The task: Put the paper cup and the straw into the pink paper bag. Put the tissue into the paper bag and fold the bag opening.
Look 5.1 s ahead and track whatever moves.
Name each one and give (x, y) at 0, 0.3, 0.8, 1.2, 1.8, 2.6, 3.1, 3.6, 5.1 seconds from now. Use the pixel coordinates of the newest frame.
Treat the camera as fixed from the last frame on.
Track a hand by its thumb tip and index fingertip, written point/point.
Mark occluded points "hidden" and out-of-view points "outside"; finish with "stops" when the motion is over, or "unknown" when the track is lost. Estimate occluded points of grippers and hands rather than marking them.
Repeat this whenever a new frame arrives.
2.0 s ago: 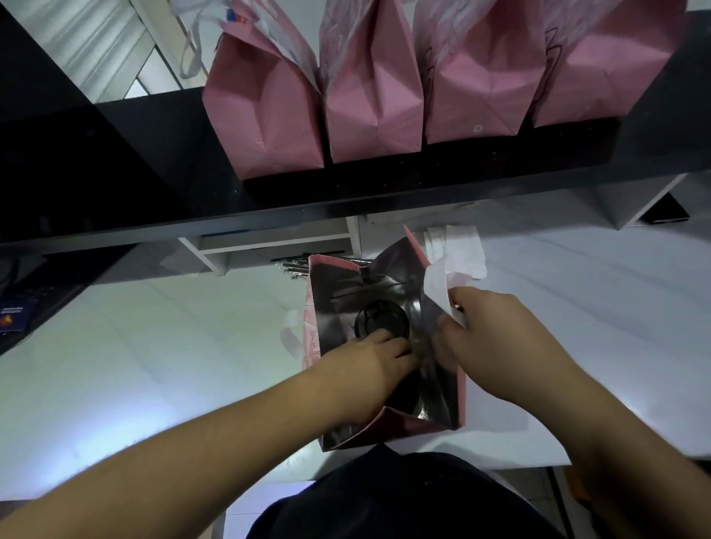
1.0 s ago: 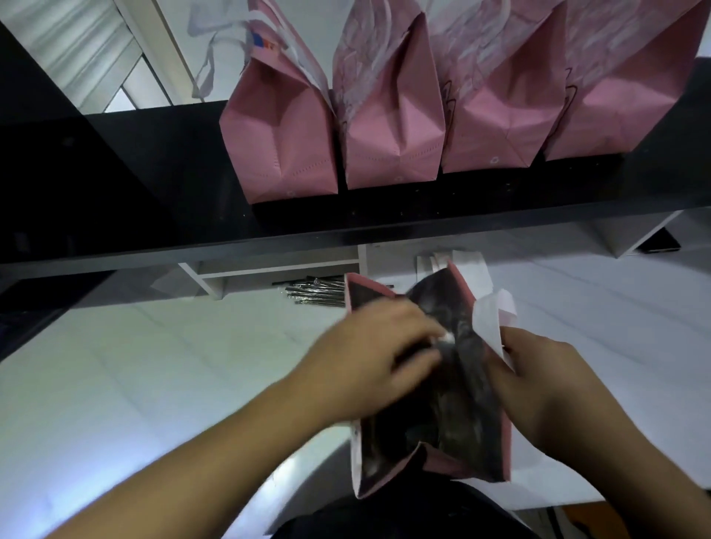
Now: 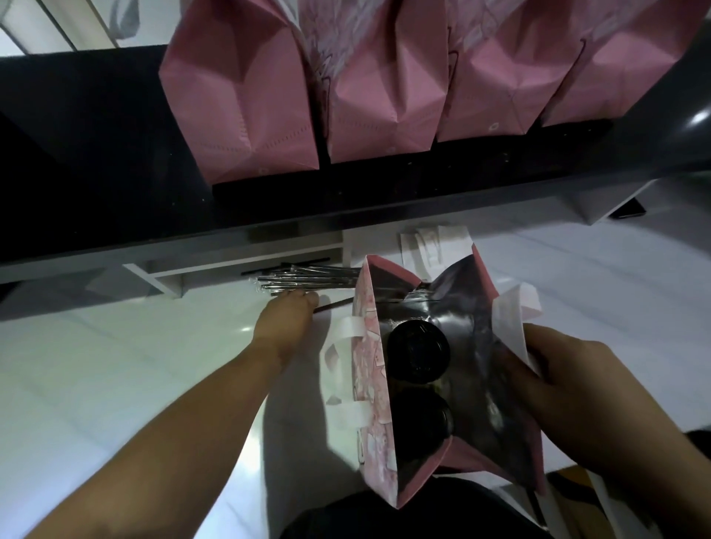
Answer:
pink paper bag with white handles: (444, 378) (445, 377) (452, 379) (453, 383) (469, 399) (454, 386) (437, 361) (434, 350) (421, 340)
wrapped black straw: (331, 306) (331, 314) (287, 343) (410, 392) (466, 343) hidden hidden hidden hidden
left hand: (312, 312)/(315, 305) (306, 330)/(317, 333) (286, 356)/(289, 350) (411, 394)/(422, 395) (457, 365)/(451, 370) (345, 290)/(346, 296) (332, 361)/(329, 384) (333, 350)/(319, 355) (295, 325)/(304, 293)
right hand: (498, 357)/(504, 370) (497, 357)/(508, 375) (501, 356)/(535, 375) (508, 344)/(539, 373) (518, 352)/(556, 377) (526, 350)/(506, 324) (454, 270)/(421, 268) (463, 281)/(434, 239) (473, 244)/(473, 250)

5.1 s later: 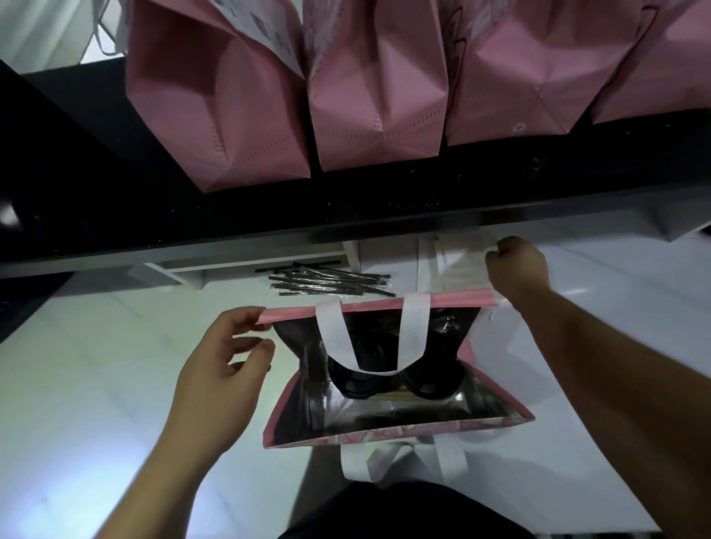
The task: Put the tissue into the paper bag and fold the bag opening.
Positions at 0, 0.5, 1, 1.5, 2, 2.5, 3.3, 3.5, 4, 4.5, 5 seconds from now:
pink paper bag with white handles: (394, 376) (391, 381) (392, 375) (392, 375) (392, 372) (388, 378) (377, 370) (371, 369) (377, 370) (384, 387) (389, 401)
white tissue: (467, 261) (524, 259) (461, 257) (460, 260) (463, 262) (505, 273) (363, 396) (356, 330) (372, 368) (375, 411) (375, 411)
left hand: (263, 343)/(269, 314) (274, 330)/(278, 306) (275, 333)/(281, 307) (276, 336)/(281, 310) (276, 333)/(282, 308) (296, 323)/(299, 304) (332, 281)/(322, 296) (331, 272)/(304, 296) (336, 279)/(331, 295) (339, 311)/(334, 304) (281, 426)/(292, 380)
right hand: (499, 259)/(498, 266) (545, 254)/(537, 264) (469, 267)/(466, 264) (463, 269)/(468, 272) (475, 261)/(475, 255) (531, 265)/(513, 267) (387, 376)/(397, 389) (399, 328)/(394, 337) (384, 395)/(395, 370) (451, 398)/(444, 358) (472, 404)/(460, 358)

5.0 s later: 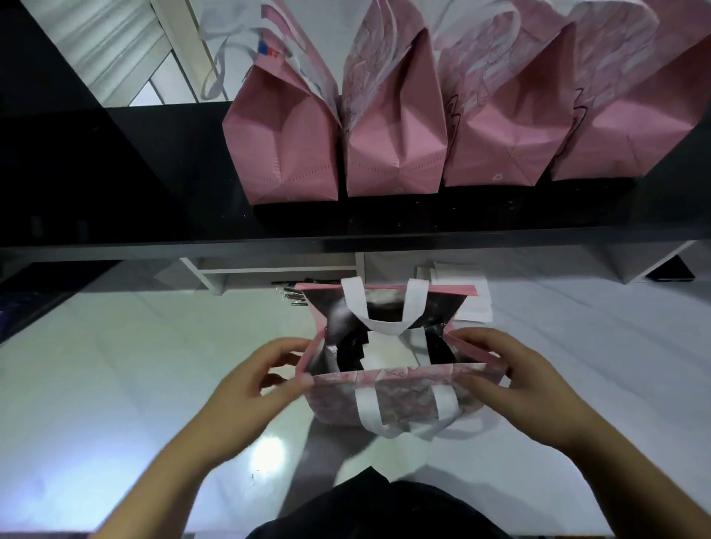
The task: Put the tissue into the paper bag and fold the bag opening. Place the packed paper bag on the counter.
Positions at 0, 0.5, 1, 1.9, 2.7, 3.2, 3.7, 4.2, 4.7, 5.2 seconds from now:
pink paper bag with white handles: (394, 365) (398, 375) (396, 371) (396, 370) (402, 375) (395, 374) (386, 378) (407, 381) (568, 370) outside
left hand: (309, 374)/(316, 346) (325, 375)/(350, 349) (322, 352)/(317, 304) (324, 356)/(334, 351) (368, 360)/(369, 354) (347, 348)/(351, 343) (320, 329)/(346, 317) (346, 340)/(357, 313) (516, 377)/(498, 315) outside
right hand: (460, 374)/(452, 334) (459, 351)/(443, 342) (452, 345)/(454, 320) (457, 347)/(458, 334) (430, 353)/(424, 342) (453, 342)/(450, 337) (434, 375)/(421, 324) (469, 330)/(467, 349) (684, 314)/(685, 354) outside

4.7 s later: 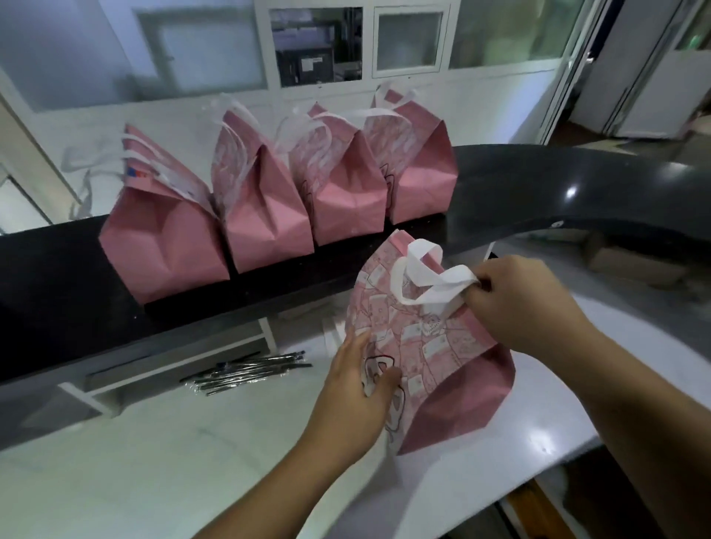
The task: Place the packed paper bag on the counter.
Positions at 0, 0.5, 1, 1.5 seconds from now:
pink paper bag with white handles: (428, 345) (595, 229) (561, 155) (492, 135)
left hand: (398, 363)/(377, 325) (572, 241)/(550, 218) (557, 154)/(529, 150) (501, 131)/(479, 132)
right hand: (469, 283)/(479, 307) (617, 159)/(626, 183) (578, 94)/(575, 107) (503, 90)/(503, 98)

